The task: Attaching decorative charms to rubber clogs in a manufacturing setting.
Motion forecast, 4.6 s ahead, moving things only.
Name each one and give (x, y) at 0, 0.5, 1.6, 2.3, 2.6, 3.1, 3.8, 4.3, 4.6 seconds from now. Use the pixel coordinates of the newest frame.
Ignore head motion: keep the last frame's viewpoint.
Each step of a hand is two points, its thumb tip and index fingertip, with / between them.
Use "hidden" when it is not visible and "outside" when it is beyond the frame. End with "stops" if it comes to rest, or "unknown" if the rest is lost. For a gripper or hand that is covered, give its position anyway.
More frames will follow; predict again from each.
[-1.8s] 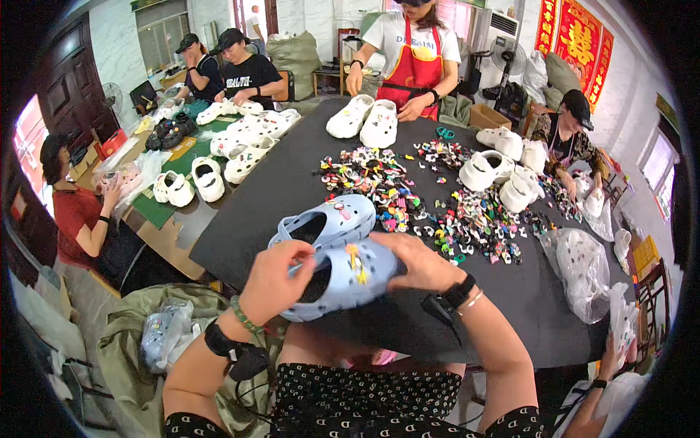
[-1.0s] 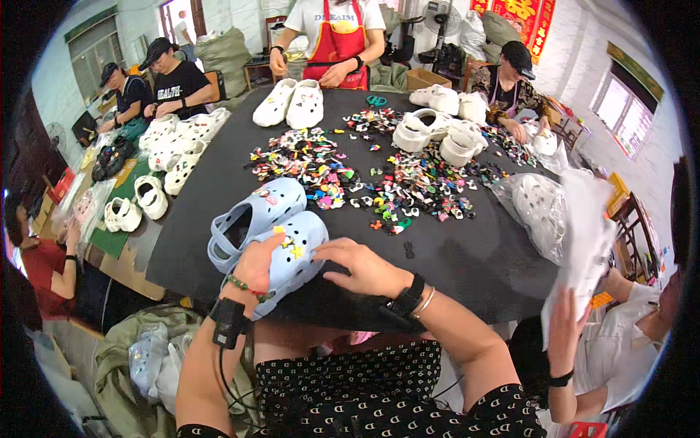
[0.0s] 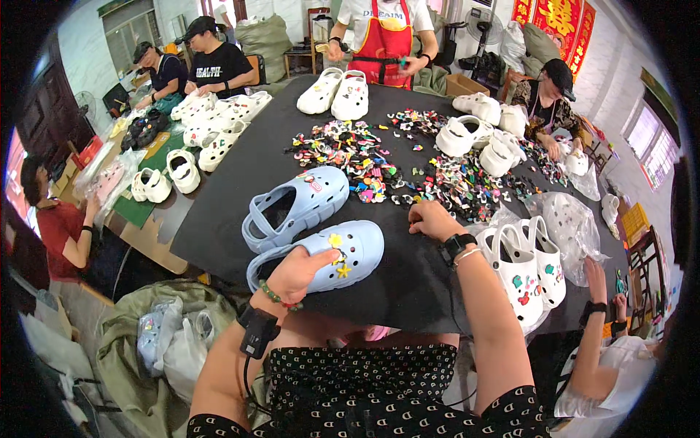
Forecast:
light blue clog with yellow star charms: (323, 260) (321, 260) (316, 270) (287, 269) (259, 243) (272, 244) stops
light blue clog with pink charms: (297, 205) (297, 205) (297, 205) (297, 205) (297, 205) (302, 184) (305, 192) (327, 205) (319, 204)
orange flower charm: hidden (375, 224) (353, 254) (321, 251) (287, 233) stops
small yellow charm: hidden hidden hidden hidden hidden hidden (397, 204) (382, 203) (348, 222)
left hand: (337, 254)/(343, 244) (338, 258)/(345, 244) (351, 279)/(354, 258) (306, 255)/(289, 260) (276, 232)/(245, 232) (302, 169)/(280, 178) (316, 194)/(308, 195) (335, 206)/(335, 202) (332, 206)/(332, 204)
right hand: (411, 232)/(414, 221) (385, 228)/(380, 222) (360, 252)/(362, 239) (323, 288)/(327, 250) (285, 269)/(305, 226) (378, 211)/(383, 206) (392, 210)/(397, 203) (382, 208)/(384, 200) (351, 226)/(353, 220)

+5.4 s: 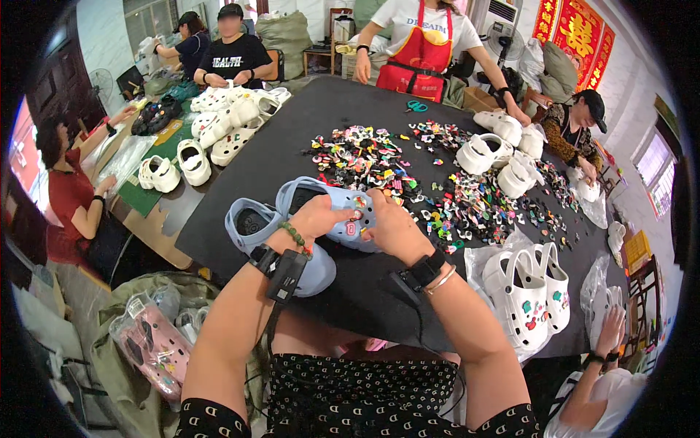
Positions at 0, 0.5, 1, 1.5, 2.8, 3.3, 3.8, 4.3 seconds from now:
light blue clog with yellow star charms: (284, 250) (284, 250) (284, 250) (284, 250) (291, 264) (254, 213) (151, 148) (158, 145)
light blue clog with pink charms: (337, 216) (337, 218) (328, 215) (313, 211) (291, 206) (206, 184) (182, 118) (186, 131)
orange flower charm: (305, 248) (305, 248) (305, 248) (305, 248) (306, 252) (239, 174) hidden hidden
small yellow charm: hidden hidden (360, 226) (336, 222) (317, 214) hidden hidden hidden
left hand: (352, 216)/(355, 212) (365, 216)/(350, 213) (288, 224)/(291, 203) (249, 225)/(282, 199) (248, 236)/(240, 224) (193, 205)/(182, 204) (172, 137)/(154, 145) (207, 212)/(198, 198)
right hand: (366, 239)/(371, 198) (373, 241)/(376, 198) (359, 256)/(363, 199) (339, 252)/(346, 203) (374, 302)/(373, 281) stops

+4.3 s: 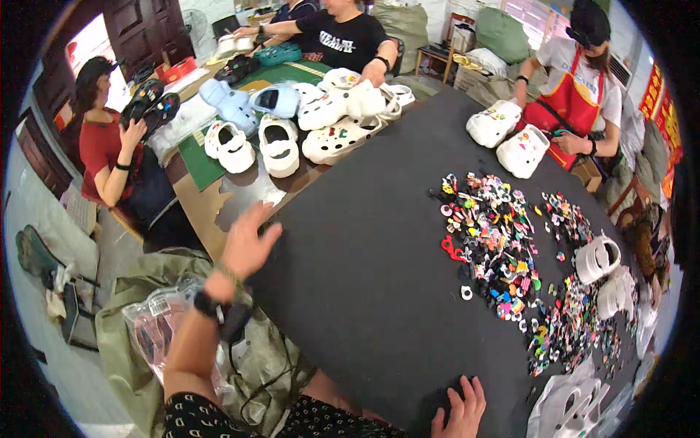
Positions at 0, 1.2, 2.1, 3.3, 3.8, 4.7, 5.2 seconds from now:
white clog with red and green charms: (565, 414) (548, 422) (535, 427) (452, 427) (444, 417) (430, 404) (437, 404)
white clog with purple and green charms: (591, 407) (581, 410) (577, 416) (488, 360) (451, 358) (439, 344) (435, 342)
clear plastic bag: (555, 396) (555, 396) (550, 405) (346, 315) (373, 285) (321, 317) (230, 202)
left hand: (278, 228)/(270, 203) (298, 254)/(291, 228) (541, 397)/(527, 399) (357, 362)/(310, 305) (386, 348)/(369, 323) (287, 318)/(282, 293) (203, 249)/(210, 227)
right hand: (445, 410)/(455, 389) (587, 404)/(596, 400) (564, 424)/(571, 419) (487, 411)/(489, 409) (456, 401)/(453, 398) (436, 387)/(427, 378) (525, 414)/(537, 404)

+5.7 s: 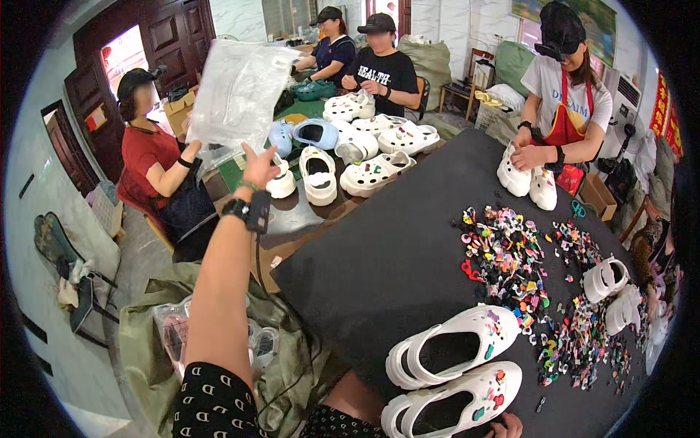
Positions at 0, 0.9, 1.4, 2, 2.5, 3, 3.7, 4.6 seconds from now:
white clog with red and green charms: (454, 403) (454, 403) (453, 396) (428, 400) (427, 403) (433, 403) (431, 402) (454, 386)
white clog with purple and green charms: (454, 345) (454, 345) (461, 333) (461, 342) (461, 347) (462, 344) (461, 340) (454, 313)
clear plastic bag: (241, 96) (238, 164) (238, 164) hidden hidden hidden hidden hidden
left hand: (262, 156)/(253, 144) (348, 320)/(353, 306) (439, 386)/(442, 341) (422, 359)/(422, 359) (417, 362)/(425, 363) (428, 364)/(429, 361) (431, 360)/(427, 356) (428, 369)/(432, 355)
right hand: (495, 428)/(497, 420) (488, 426)/(493, 417) (483, 426)/(489, 417) (483, 426)/(490, 416) (488, 386)/(508, 371) (517, 389)/(528, 381) (529, 367)/(541, 358) (547, 367)/(551, 361)

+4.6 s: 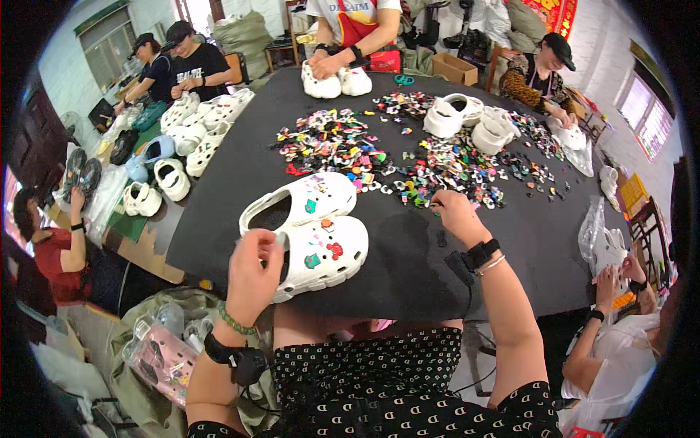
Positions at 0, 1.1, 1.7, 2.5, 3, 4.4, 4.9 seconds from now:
white clog with red and green charms: (315, 256) (313, 257) (307, 265) (299, 276) (298, 282) (290, 290) (297, 285)
black and yellow charm: (435, 205) (428, 206) (348, 237) (314, 246) (327, 254) (317, 281) (326, 287)
left hand: (276, 250)/(274, 238) (313, 238)/(313, 230) (313, 260)/(317, 243) (289, 260)/(305, 264) (302, 270)/(319, 264) (325, 290)/(331, 284) (333, 295)/(335, 282)
right hand: (434, 210)/(435, 204) (427, 211)/(430, 206) (353, 241)/(350, 233) (322, 249)/(315, 242) (340, 255)/(330, 250) (331, 278)/(314, 260) (340, 287)/(311, 252)

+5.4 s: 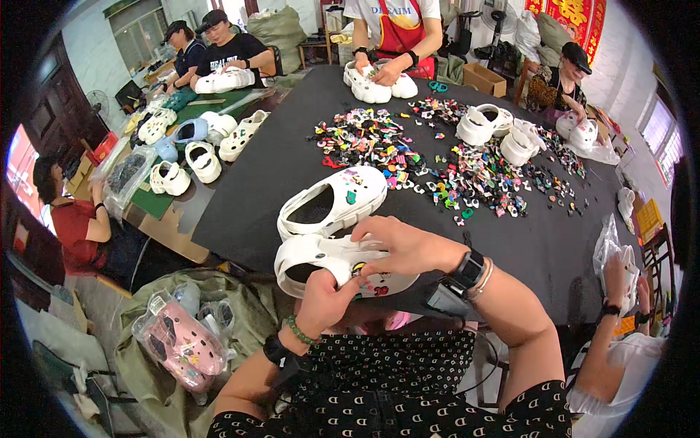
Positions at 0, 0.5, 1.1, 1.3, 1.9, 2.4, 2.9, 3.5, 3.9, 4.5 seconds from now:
white clog with red and green charms: (345, 268) (347, 268) (334, 269) (330, 270) (334, 274) (331, 270) (334, 273) stops
black and yellow charm: (359, 268) (375, 237) (356, 256) (346, 261) (345, 271) (344, 273) (347, 265) (340, 275) (344, 282) (345, 271)
left hand: (365, 277)/(366, 266) (340, 268)/(348, 269) (337, 264)/(347, 255) (346, 276)/(350, 263) (343, 276)/(352, 271) (341, 276)/(348, 270) (324, 264)/(349, 267) (343, 281)/(346, 269) (346, 285)/(349, 270) (345, 274)/(350, 272)
right hand: (368, 275)/(357, 240) (376, 245)/(377, 238) (363, 257)/(360, 248) (356, 261)/(353, 254) (358, 274)/(352, 258) (353, 278)/(354, 268) (354, 265)/(350, 256) (352, 278)/(350, 268) (352, 289)/(340, 253) (349, 280)/(339, 251)

